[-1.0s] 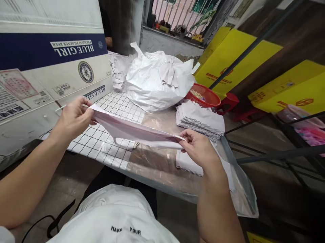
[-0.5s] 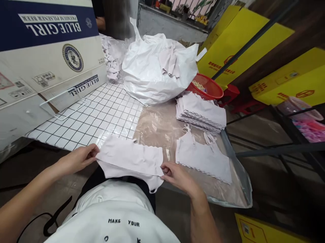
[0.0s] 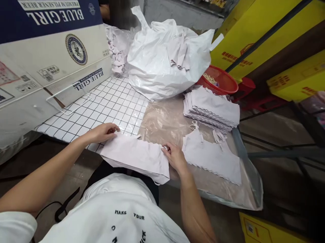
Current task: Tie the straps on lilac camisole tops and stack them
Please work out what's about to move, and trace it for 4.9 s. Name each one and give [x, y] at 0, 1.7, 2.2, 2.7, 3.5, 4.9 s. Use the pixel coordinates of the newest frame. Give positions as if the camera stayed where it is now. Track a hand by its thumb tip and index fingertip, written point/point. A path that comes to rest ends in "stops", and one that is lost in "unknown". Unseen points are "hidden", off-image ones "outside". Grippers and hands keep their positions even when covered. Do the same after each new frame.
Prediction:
lilac camisole top: [136, 157] [144, 160] [141, 154] [144, 144] [149, 127] [144, 135]
left hand: [119, 134]/[118, 132] [128, 141]/[118, 144] unknown
right hand: [163, 148]/[162, 148] [169, 148]/[167, 148] [180, 149]/[178, 150] [179, 160]/[179, 154] [174, 139]/[173, 139] [169, 153]/[168, 153]

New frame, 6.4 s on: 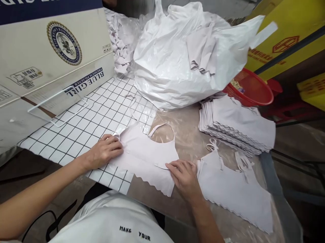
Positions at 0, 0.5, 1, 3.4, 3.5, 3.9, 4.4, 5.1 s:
lilac camisole top: [146, 159] [145, 160] [141, 157] [140, 154] [140, 154] [140, 154] [140, 154] [142, 156]
left hand: [116, 148]/[123, 154] [117, 148]/[125, 149] [124, 136]/[119, 137] unknown
right hand: [173, 168]/[165, 166] [173, 166]/[166, 165] [167, 137]/[161, 135] unknown

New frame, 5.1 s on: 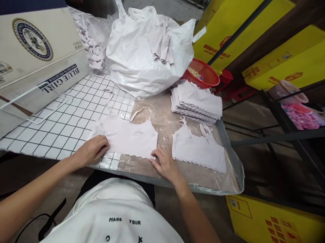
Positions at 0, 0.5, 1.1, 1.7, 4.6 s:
left hand: [108, 147]/[106, 150] [110, 150]/[106, 149] [129, 144]/[126, 145] [106, 127]/[110, 124] unknown
right hand: [151, 157]/[151, 157] [153, 151]/[152, 157] [156, 145]/[157, 150] [153, 140]/[151, 134] unknown

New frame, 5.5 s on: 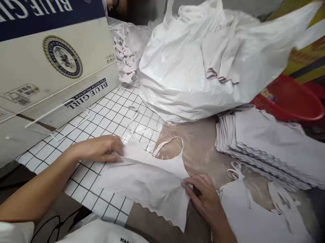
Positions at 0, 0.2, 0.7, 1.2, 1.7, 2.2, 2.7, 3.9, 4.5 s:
lilac camisole top: [146, 184] [143, 180] [140, 176] [130, 171] [131, 168] [139, 171] [146, 181] [156, 190] [151, 186]
right hand: [183, 184]/[182, 183] [183, 184]/[183, 183] [184, 179]/[183, 175] [135, 138]/[137, 144] [137, 138]/[141, 143] [159, 138]/[154, 135] [184, 133]/[186, 133] [182, 221]/[179, 220] [198, 231]/[193, 229]

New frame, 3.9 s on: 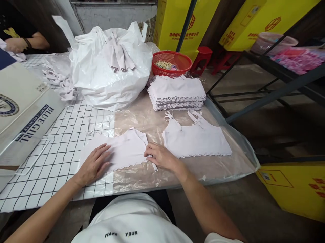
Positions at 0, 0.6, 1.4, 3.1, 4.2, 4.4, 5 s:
lilac camisole top: [122, 151] [118, 152] [117, 152] [107, 157] [118, 153] [113, 155] [104, 156]
left hand: [108, 162]/[114, 153] [94, 158]/[89, 156] [88, 159]/[86, 164] unknown
right hand: [146, 158]/[144, 159] [152, 154]/[150, 156] [150, 157]/[148, 158] [137, 145]/[142, 145] [133, 129]/[132, 125] [132, 146]/[131, 136] [133, 157]/[131, 144]

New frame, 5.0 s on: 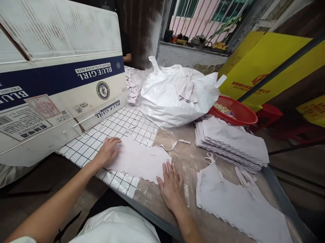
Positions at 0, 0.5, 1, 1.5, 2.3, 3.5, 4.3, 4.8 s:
left hand: [116, 147]/[119, 143] [155, 148]/[157, 146] [161, 146]/[163, 148] [161, 146]/[164, 145] [159, 144]/[162, 146] [151, 156]/[151, 156] [151, 151]/[153, 154] [152, 157]/[151, 158]
right hand: [159, 177]/[162, 164] [172, 154]/[169, 149] [165, 191]/[162, 188] [159, 145]/[165, 150] [165, 174]/[162, 180] [153, 149]/[153, 149] [154, 150]/[155, 153] [154, 151]/[155, 155]

